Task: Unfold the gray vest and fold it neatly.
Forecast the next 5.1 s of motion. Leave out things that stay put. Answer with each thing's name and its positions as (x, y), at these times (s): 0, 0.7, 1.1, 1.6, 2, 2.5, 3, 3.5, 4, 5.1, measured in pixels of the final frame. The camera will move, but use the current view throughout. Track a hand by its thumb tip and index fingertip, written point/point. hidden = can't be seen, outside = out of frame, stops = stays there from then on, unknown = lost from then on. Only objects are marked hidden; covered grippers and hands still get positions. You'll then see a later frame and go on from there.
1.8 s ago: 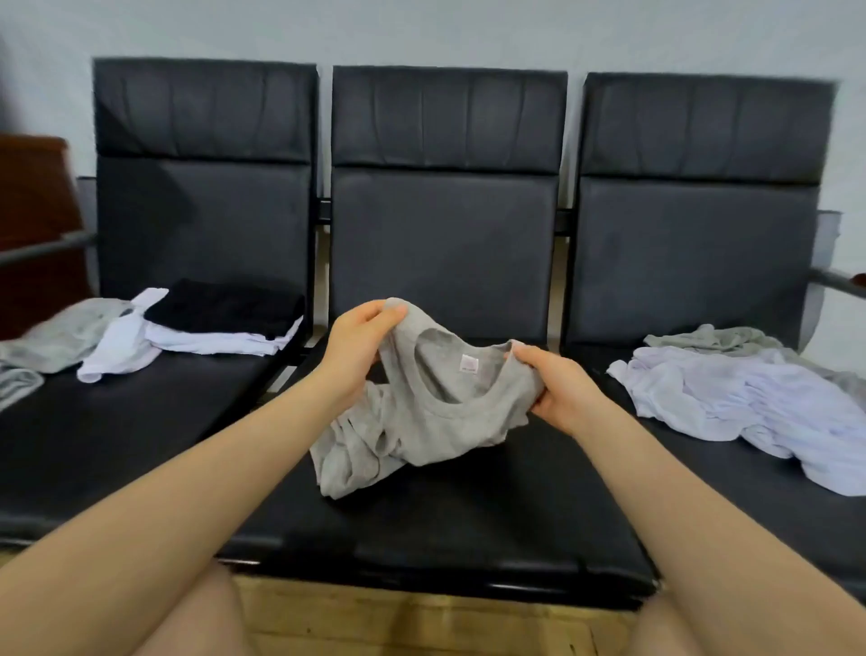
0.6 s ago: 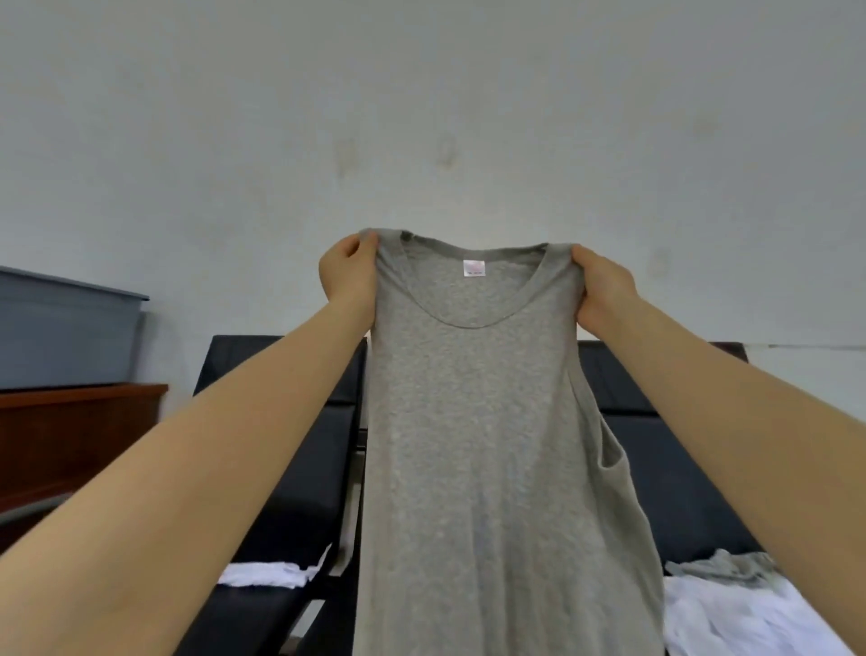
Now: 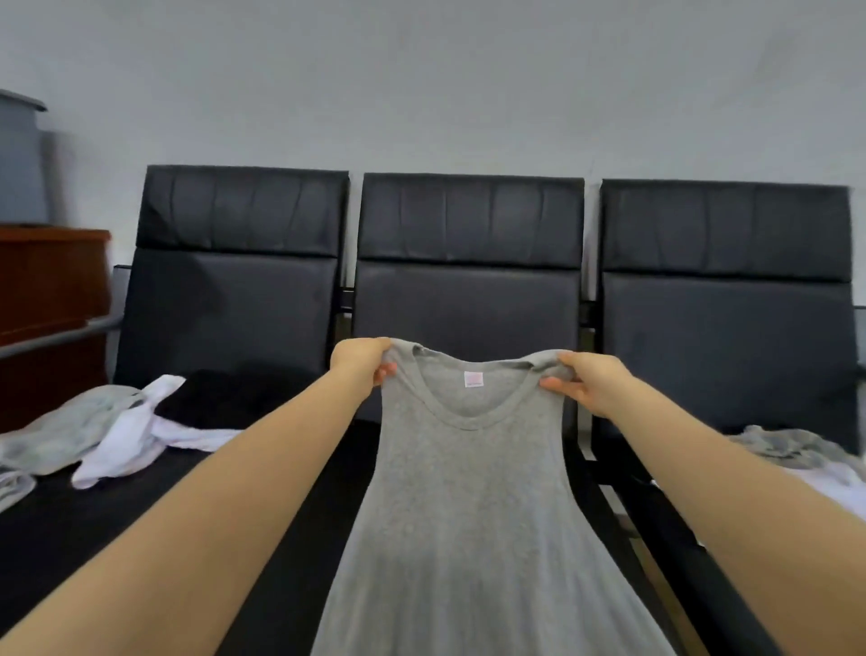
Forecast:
gray vest: (476, 521) (457, 558) (466, 596) (481, 642) (453, 617) (458, 626) (462, 619) (465, 621) (460, 599) (458, 572)
left hand: (391, 346)/(383, 349) (386, 420)/(385, 423) (369, 439)/(360, 454) (357, 570)/(335, 586) (265, 513)/(264, 538) (313, 524)/(290, 554) (349, 480)/(345, 499) (345, 485)/(333, 473) (384, 436)/(380, 443) (387, 374)/(393, 375)
right hand: (553, 363)/(551, 362) (508, 428)/(510, 426) (562, 457)/(567, 468) (586, 593)/(630, 601) (631, 569)/(646, 575) (589, 544)/(608, 557) (564, 502)/(565, 515) (585, 504)/(593, 488) (525, 440)/(526, 456) (518, 393)/(523, 399)

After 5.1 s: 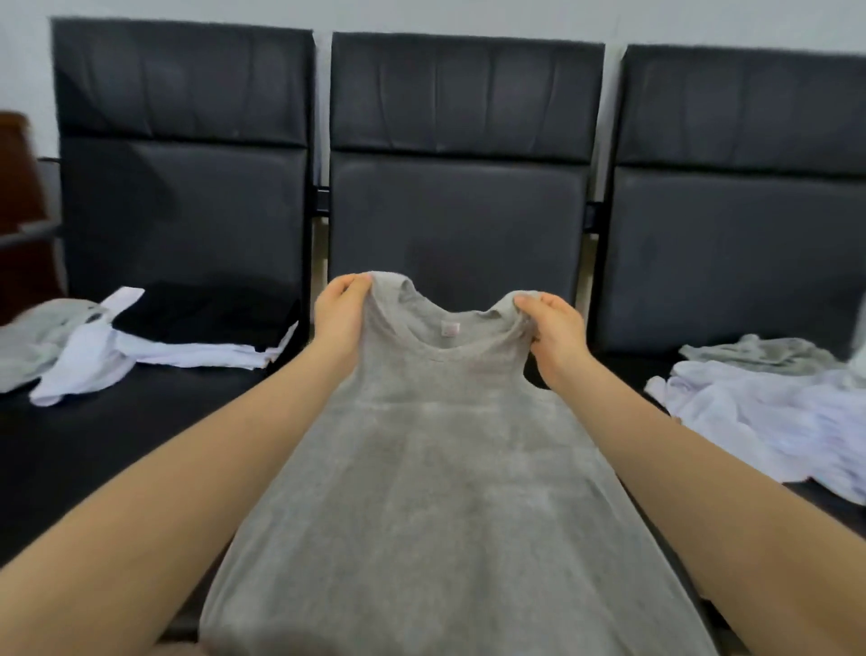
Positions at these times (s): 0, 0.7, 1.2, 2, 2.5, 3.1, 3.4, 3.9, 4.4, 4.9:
gray vest: (449, 480) (456, 564) (460, 542) (443, 523) (438, 504) (442, 539) (442, 539) (431, 512) (428, 471) (435, 476)
left hand: (368, 278)/(376, 280) (383, 398)/(378, 401) (385, 372)/(380, 382) (377, 362)/(366, 362) (387, 342)/(370, 336) (439, 543)/(439, 546) outside/(425, 593) (419, 565)/(423, 581) (411, 451)/(360, 471) (395, 524)/(390, 516)
right hand: (517, 299)/(522, 305) (520, 410)/(519, 407) (510, 400)/(511, 403) (506, 385)/(509, 384) (492, 355)/(498, 346) (472, 540)/(480, 550) outside/(480, 606) (497, 595)/(484, 574) (475, 520)/(487, 493) (527, 478)/(551, 511)

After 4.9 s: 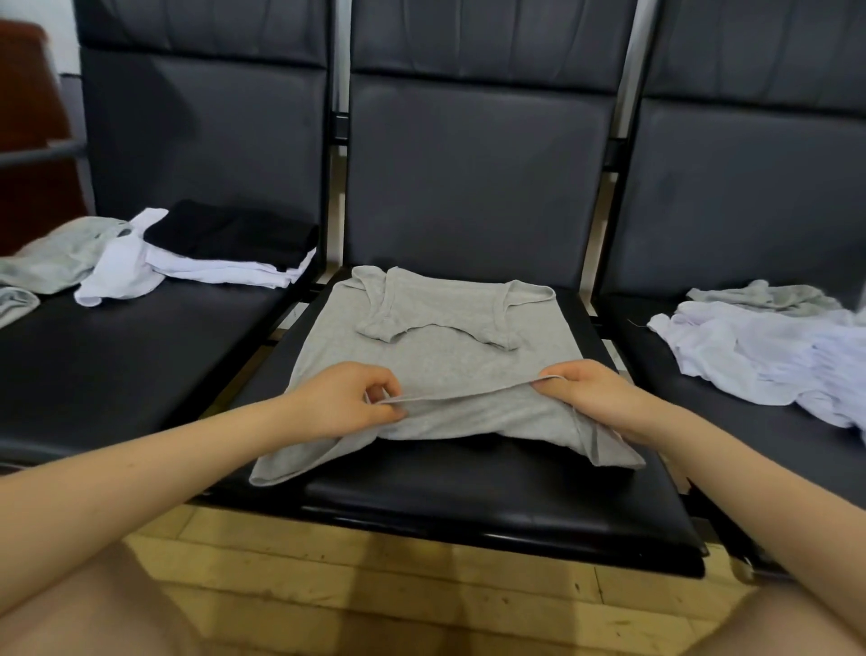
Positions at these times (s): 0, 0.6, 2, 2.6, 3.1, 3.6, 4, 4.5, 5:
gray vest: (444, 365) (456, 382) (448, 358) (442, 360) (441, 359) (437, 356) (446, 352) (437, 354) (426, 351)
left hand: (406, 410)/(402, 404) (341, 441)/(341, 449) (343, 278)/(347, 283) (328, 313)/(328, 301) (296, 294)/(298, 314) (310, 290)/(303, 306) (335, 302)/(327, 295) (387, 353)/(386, 349) (371, 334)/(374, 344)
right hand: (528, 381)/(547, 409) (570, 418)/(588, 436) (534, 302)/(535, 313) (538, 348)/(551, 328) (571, 303)/(566, 313) (559, 305)/(563, 316) (551, 334)/(570, 346) (526, 353)/(543, 362) (504, 291)/(507, 295)

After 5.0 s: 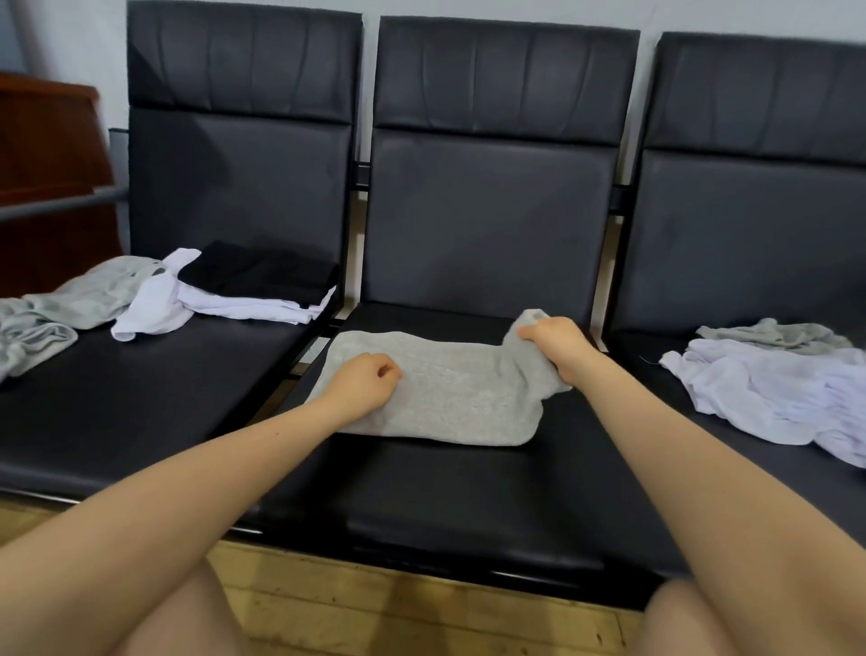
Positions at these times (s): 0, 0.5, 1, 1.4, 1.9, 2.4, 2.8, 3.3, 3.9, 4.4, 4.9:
gray vest: (447, 387) (425, 393) (424, 394) (418, 392) (472, 396) (422, 391) (417, 392) (463, 336) (426, 351) (352, 294) (247, 242)
left hand: (393, 370)/(395, 380) (403, 360)/(396, 390) (420, 349)/(415, 353) (413, 360)/(409, 366) (417, 355)/(425, 368) (406, 357)/(395, 369) (390, 352)/(383, 374) (401, 291)/(441, 332) (377, 287)/(383, 288) (283, 272)/(284, 270) (196, 231)/(181, 215)
right hand: (522, 329)/(524, 333) (507, 333)/(496, 339) (469, 370)/(484, 389) (472, 367)/(467, 370) (519, 326)/(515, 349) (483, 345)/(484, 368) (423, 381)/(431, 385) (472, 307)/(466, 306) (449, 366)/(444, 368) (409, 292)/(418, 293) (301, 230)/(331, 207)

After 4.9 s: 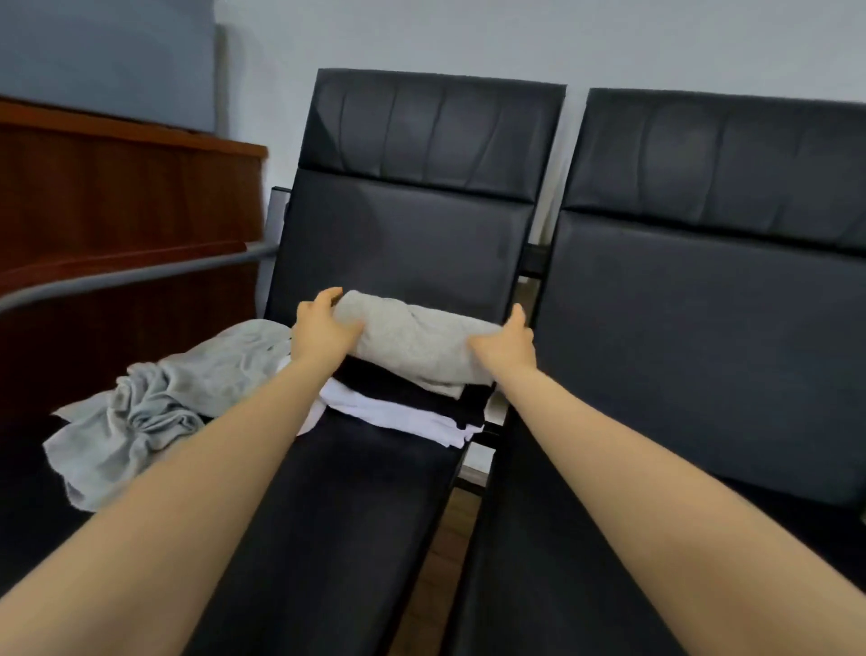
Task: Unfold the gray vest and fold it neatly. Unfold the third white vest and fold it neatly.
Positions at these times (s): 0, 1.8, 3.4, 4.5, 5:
gray vest: (413, 341) (405, 359) stops
white vest: (310, 410) (281, 449) outside outside outside
crumpled gray garment: (162, 403) (81, 461) (312, 512) stops
left hand: (356, 319)/(341, 296) (171, 445)/(162, 482) (773, 544)/(758, 551) (821, 624)/outside (768, 525)/(782, 543)
right hand: (477, 331)/(511, 303) (261, 399)/(274, 394) outside outside outside

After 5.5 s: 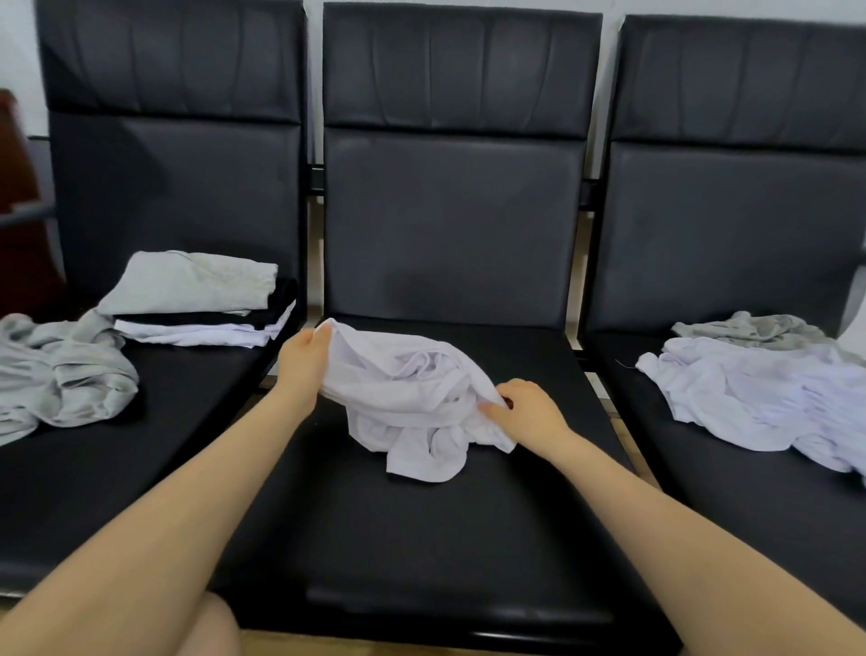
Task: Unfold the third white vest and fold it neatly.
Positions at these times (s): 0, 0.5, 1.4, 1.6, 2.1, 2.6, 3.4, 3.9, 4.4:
white vest: (413, 395) (432, 389) (431, 416) (441, 400) (437, 419) (443, 417) (444, 406) (446, 421) (443, 419)
left hand: (329, 319)/(337, 333) (327, 329)/(322, 327) (332, 361)/(349, 370) (320, 324)/(323, 339) (388, 373)/(423, 356) (374, 401)/(384, 404) (357, 361)/(376, 373) (397, 394)/(372, 435) (404, 420)/(395, 437)
right hand: (482, 402)/(501, 419) (528, 320)/(517, 324) (482, 369)/(478, 388) (533, 334)/(540, 358) (472, 377)/(460, 361) (416, 407)/(437, 410) (514, 373)/(511, 372) (506, 378)/(502, 384) (509, 384)/(505, 384)

